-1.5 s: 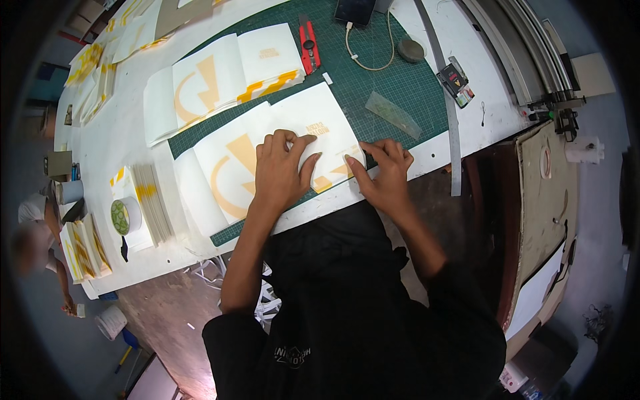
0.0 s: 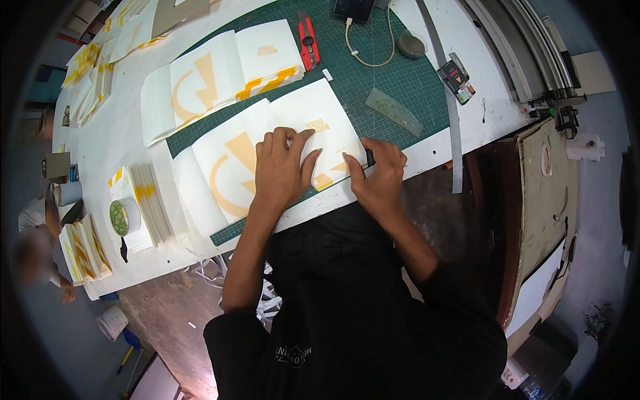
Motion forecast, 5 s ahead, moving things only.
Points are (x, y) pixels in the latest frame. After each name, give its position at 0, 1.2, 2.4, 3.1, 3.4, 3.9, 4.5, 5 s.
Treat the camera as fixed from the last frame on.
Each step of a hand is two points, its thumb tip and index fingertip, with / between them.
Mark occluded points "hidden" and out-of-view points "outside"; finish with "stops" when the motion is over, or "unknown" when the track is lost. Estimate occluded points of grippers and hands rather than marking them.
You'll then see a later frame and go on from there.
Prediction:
right hand: (349, 159)/(361, 142) (347, 172)/(353, 142) (329, 164)/(335, 157) (330, 162)/(339, 153) (336, 158)/(346, 149) (334, 154)/(346, 151) stops

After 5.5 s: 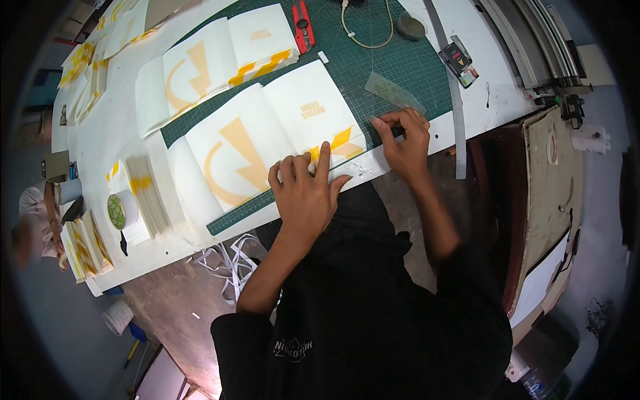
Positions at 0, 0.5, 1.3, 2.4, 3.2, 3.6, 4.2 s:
small black tool: (397, 131) hidden hidden (375, 135) (373, 142) hidden hidden
left hand: (344, 177)/(326, 145) (340, 178)/(326, 145) (344, 179)/(330, 146) (328, 142)/(315, 130) (328, 144)/(311, 124) (327, 144)/(310, 125) (335, 145)/(317, 128)
right hand: (370, 126)/(378, 124) (357, 129)/(359, 128) (350, 131)/(361, 132) (364, 137)/(369, 125) (355, 151)/(372, 136) (334, 155)/(356, 137) (380, 126)/(397, 120)

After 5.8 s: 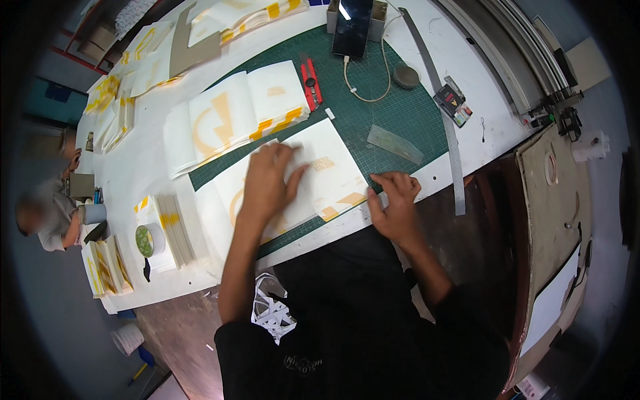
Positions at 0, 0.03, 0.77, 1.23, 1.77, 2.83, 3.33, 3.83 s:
left hand: (304, 168)/(298, 152) (308, 180)/(304, 165) (324, 201)/(321, 179) stops
right hand: (371, 193)/(374, 178) (369, 195)/(371, 179) (356, 195)/(367, 178) stops

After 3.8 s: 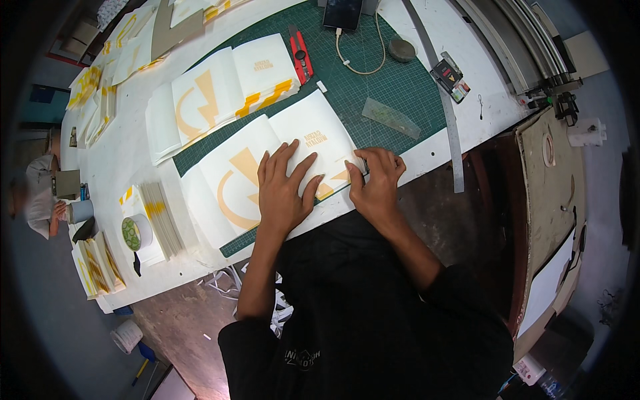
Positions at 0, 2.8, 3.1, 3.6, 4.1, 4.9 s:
right hand: (351, 167)/(356, 153) (351, 168)/(354, 150) (350, 167)/(354, 150) (352, 186)/(348, 163) (337, 179)/(338, 175) (329, 173)/(337, 166)

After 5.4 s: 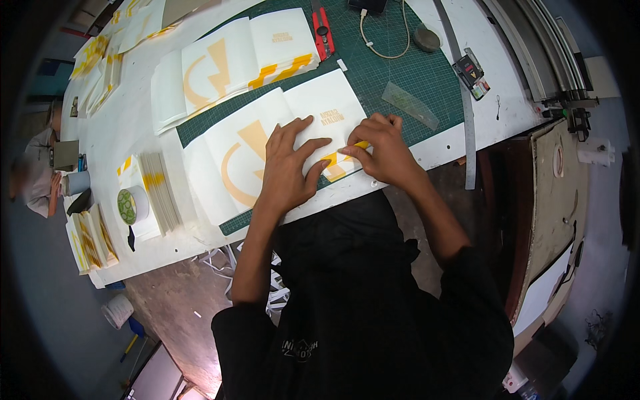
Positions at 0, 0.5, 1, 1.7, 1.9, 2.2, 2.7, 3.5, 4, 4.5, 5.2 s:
white paper folder with yellow logo: (279, 144) (278, 144) (278, 144) (279, 145) (280, 145) (278, 145) (279, 146) (133, 23) (236, 59) stops
left hand: (322, 163)/(327, 141) (316, 166)/(340, 154) (312, 167)/(342, 154) (320, 161)/(339, 154) (320, 161)/(339, 154) (322, 160)/(338, 152) (341, 161)/(334, 139) (169, 22)/(164, 24) (298, 74)/(285, 65) (320, 152)/(314, 132) (320, 151)/(313, 131)
right hand: (345, 152)/(352, 146) (346, 148)/(358, 145) (349, 146)/(360, 140) (378, 143)/(383, 141) (376, 148)/(381, 143) (342, 166)/(349, 158) (401, 141)/(414, 137) (395, 133)/(405, 133) (389, 139)/(394, 131) (362, 146)/(374, 130) (361, 144)/(372, 129)

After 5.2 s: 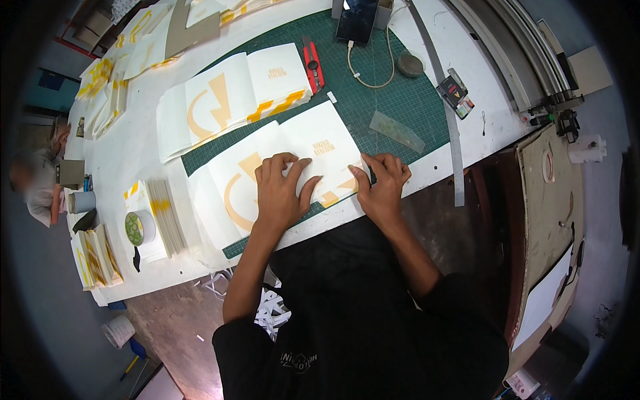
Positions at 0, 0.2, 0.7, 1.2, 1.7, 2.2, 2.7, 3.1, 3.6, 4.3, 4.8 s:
right hand: (353, 171)/(362, 156) (353, 171)/(362, 156) (354, 173)/(361, 158) (354, 172)/(360, 158) (354, 175)/(365, 159) (354, 178)/(367, 158) (352, 194)/(355, 176) (355, 191)/(352, 184) (347, 178)/(348, 176) (351, 188)/(348, 182) (353, 194)/(351, 183)

